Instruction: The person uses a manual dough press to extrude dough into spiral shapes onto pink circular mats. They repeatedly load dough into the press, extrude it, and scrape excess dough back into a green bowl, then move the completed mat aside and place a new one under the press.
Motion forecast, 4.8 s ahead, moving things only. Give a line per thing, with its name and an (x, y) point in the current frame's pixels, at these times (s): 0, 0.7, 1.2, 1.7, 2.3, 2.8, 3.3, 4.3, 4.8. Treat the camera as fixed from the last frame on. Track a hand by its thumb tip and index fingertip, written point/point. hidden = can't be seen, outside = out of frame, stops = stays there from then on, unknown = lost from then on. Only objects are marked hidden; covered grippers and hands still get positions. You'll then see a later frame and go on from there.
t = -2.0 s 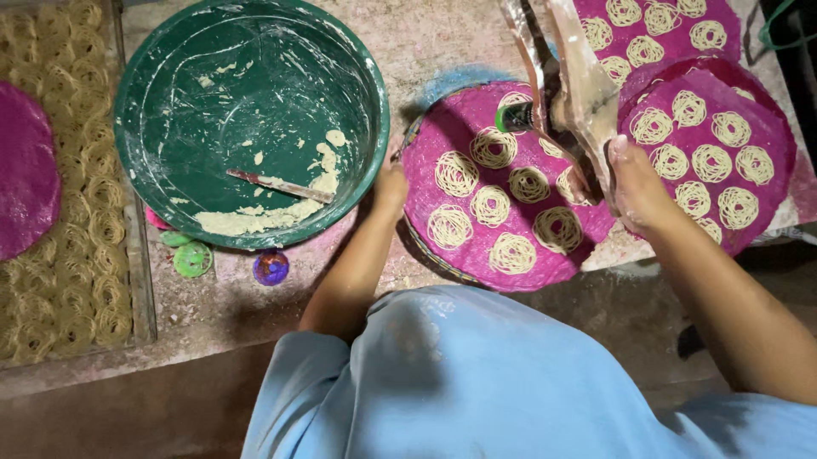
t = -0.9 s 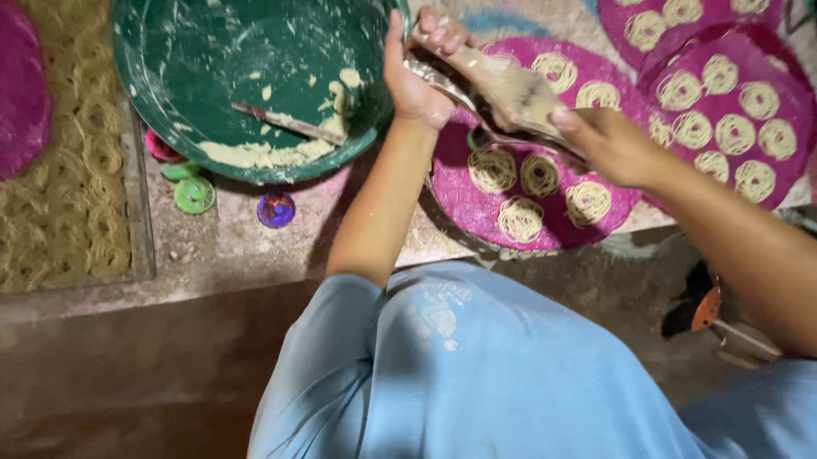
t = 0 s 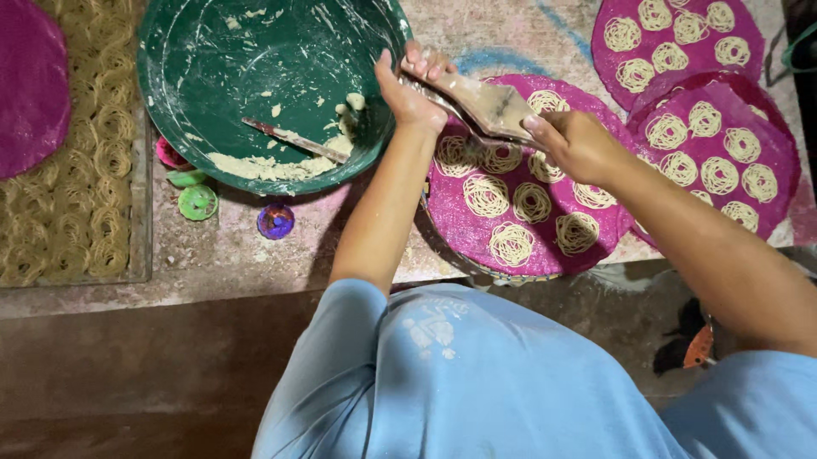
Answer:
wooden dough press: (483, 107) (508, 69) (651, 144) (560, 71) (427, 41) (422, 76) stops
round pink mat: (28, 87) (28, 87) (28, 87) (28, 87) (28, 87) (28, 87) (28, 87) (28, 87) outside
left hand: (380, 41)/(410, 60) (445, 130)/(440, 106) (432, 177)/(446, 141) (413, 217)/(411, 183) (359, 255)/(362, 228) (386, 245)/(394, 229) (585, 338)/(600, 328) (91, 161)/(57, 132) (58, 141)/(47, 118)
right hand: (530, 119)/(538, 138) (546, 101)/(538, 127) (652, 197)/(615, 189) (554, 124)/(557, 119) (409, 38)/(427, 32) (530, 238)/(530, 236) (609, 369)/(603, 361) (285, 248)/(287, 256) (257, 228)/(255, 224)

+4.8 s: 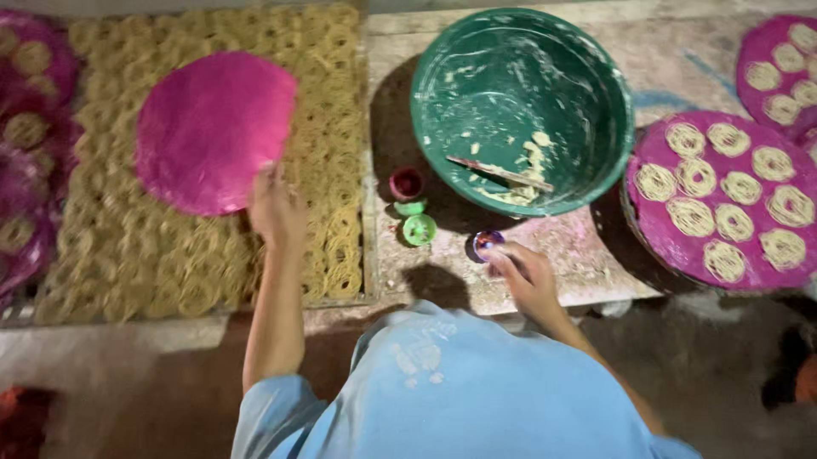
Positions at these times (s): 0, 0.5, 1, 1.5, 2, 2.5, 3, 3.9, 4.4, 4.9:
green plastic bowl: (521, 112) (521, 112) (521, 112) (521, 113) (528, 146) (533, 139) (524, 124) (514, 120) stops
round pink mat: (214, 131) (423, 111) (631, 59) (620, 80) (663, 73) stops
left hand: (292, 186)/(283, 166) (409, 245)/(422, 216) (426, 244)/(436, 219) (455, 212)/(439, 204) (456, 247)/(447, 221) (458, 236)/(445, 207) (457, 200)/(438, 172) (609, 163)/(602, 149) (624, 151)/(610, 126) (630, 144)/(622, 130)
right hand: (491, 258)/(483, 255) (494, 63)/(491, 33) (667, 67)/(709, 46) (627, 127)/(617, 130) (514, 194)/(520, 175) (523, 178)/(518, 171) (644, 173)/(630, 154) (788, 232)/(805, 222) (773, 228)/(791, 230) (772, 222)/(785, 225)

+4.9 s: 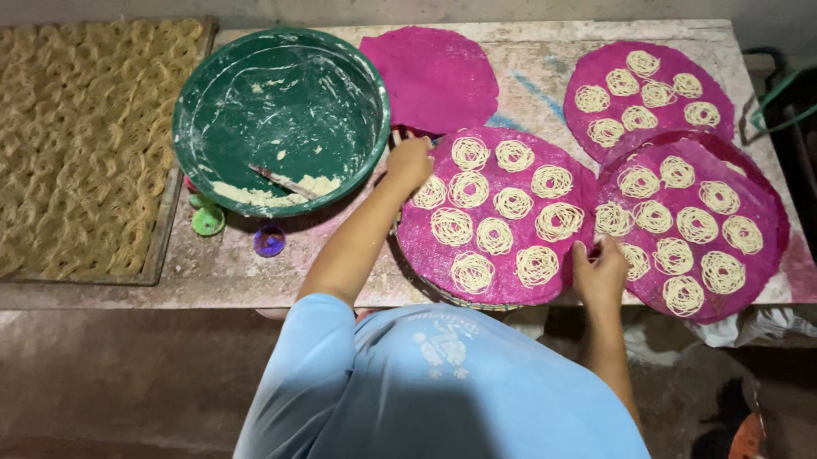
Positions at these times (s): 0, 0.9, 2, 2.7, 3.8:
round pink mat: (498, 214) (703, 168) (629, 157) stops
round pink mat: (430, 79) (430, 79) (425, 93) (501, 216) (507, 220)
round woven bamboo tray: (493, 221) (493, 221) (493, 221) (501, 239) (495, 223)
left hand: (436, 156)/(432, 144) (633, 124)/(620, 112) (370, 266)/(360, 248) (423, 241)/(420, 219) (425, 220)/(422, 213)
right hand: (576, 243)/(590, 248) (809, 138)/outside (471, 120)/(463, 108) (548, 299)/(528, 271) (431, 175)/(433, 146)

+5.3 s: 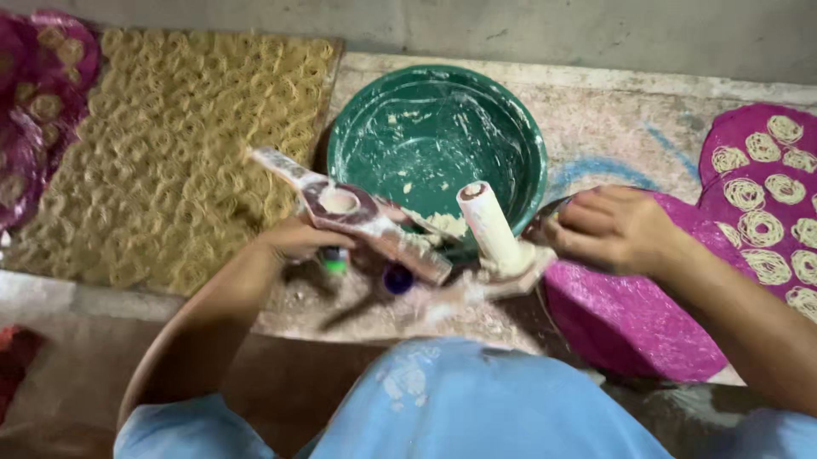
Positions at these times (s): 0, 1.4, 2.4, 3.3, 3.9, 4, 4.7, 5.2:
wooden dough press: (377, 229) (349, 192) (329, 213) (348, 197) (356, 193) (349, 181) (432, 188) (432, 179)
flat dough spatula: (428, 227) hidden (418, 274) (477, 239) (424, 250) (430, 247) (433, 226) (436, 204)
left hand: (359, 238)/(375, 236) (379, 199)/(370, 182) (373, 226)/(372, 215) (376, 216)/(382, 215) (386, 211)/(389, 208) (375, 206)/(377, 200) (450, 224)/(447, 174) (445, 204)/(448, 153)
right hand: (554, 242)/(551, 228) (429, 235)/(425, 216) (465, 309)/(443, 273) (521, 245)/(510, 244) (462, 268)/(460, 265) (457, 260)/(450, 252) (473, 215)/(475, 209) (481, 210)/(471, 195)

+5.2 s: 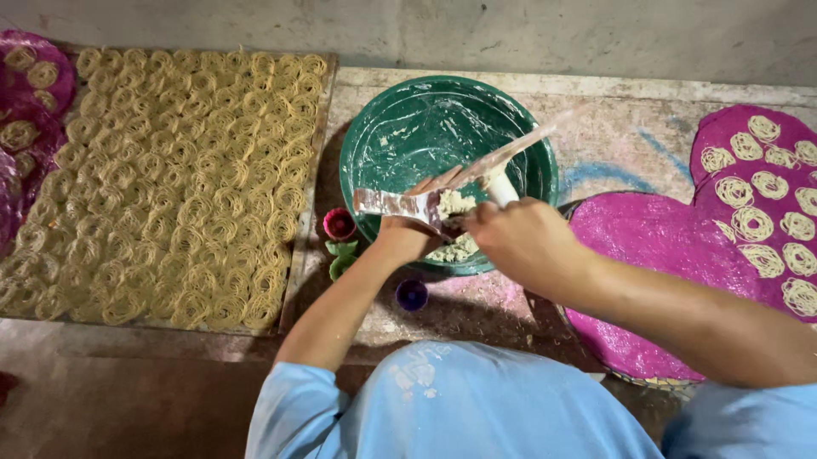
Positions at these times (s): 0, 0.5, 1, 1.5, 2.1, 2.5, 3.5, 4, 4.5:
wooden dough press: (444, 194) (416, 160) (419, 167) (425, 187) (417, 177) (402, 155) (674, 318) (742, 315) (674, 314)
flat dough spatula: (457, 222) (455, 215) (483, 208) (472, 202) (465, 198) (443, 206) (473, 207) stops
left hand: (458, 219)/(459, 168) (431, 177)/(427, 146) (431, 189)/(420, 133) (432, 221)/(430, 198) (425, 197)/(416, 163) (413, 178)/(386, 131) (641, 328)/(652, 291) (658, 295)/(717, 228) (578, 244)/(600, 233)
right hand: (502, 225)/(489, 210) (487, 237)/(480, 205) (504, 225)/(503, 215) (523, 206)/(506, 195) (511, 209)/(501, 196) (472, 233)/(467, 214) (758, 359)/(807, 309) outside/(704, 343) (730, 350)/(695, 386)

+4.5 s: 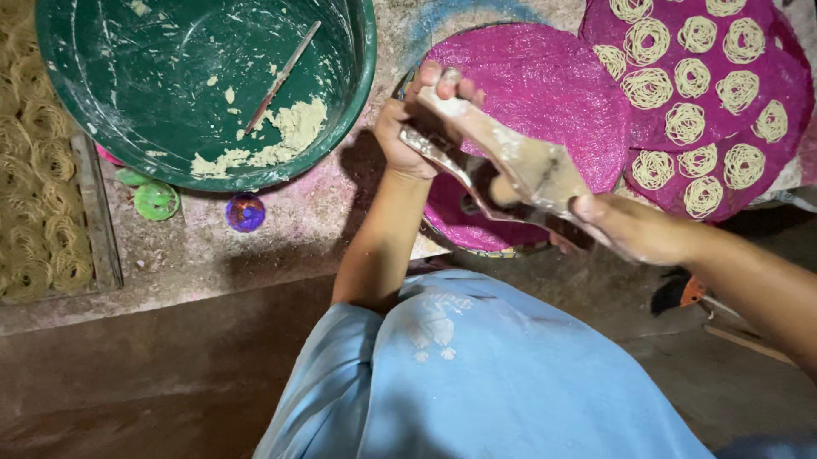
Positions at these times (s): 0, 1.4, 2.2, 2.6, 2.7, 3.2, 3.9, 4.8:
wooden dough press: (523, 172) (516, 140) (512, 164) (480, 135) (486, 144) (486, 138) (505, 101) (539, 93)
round pink mat: (523, 128) (523, 128) (523, 128) (523, 128) (523, 128) (523, 128) (523, 128) (487, 140)
round woven bamboo tray: (516, 138) (516, 138) (516, 138) (516, 138) (516, 138) (516, 138) (516, 138) (484, 148)
left hand: (403, 105)/(427, 84) (433, 146)/(444, 137) (380, 108)/(429, 70) (366, 61)/(397, 66) (371, 69)/(401, 74) (372, 57)/(406, 65) (428, 114)/(439, 105) (419, 179)/(371, 137)
right hand: (583, 202)/(558, 242) (565, 177)/(549, 197) (582, 186)/(538, 220) (543, 165)/(541, 203) (545, 168)/(544, 210) (549, 158)/(551, 198) (550, 136)/(542, 156) (598, 123)/(574, 156)

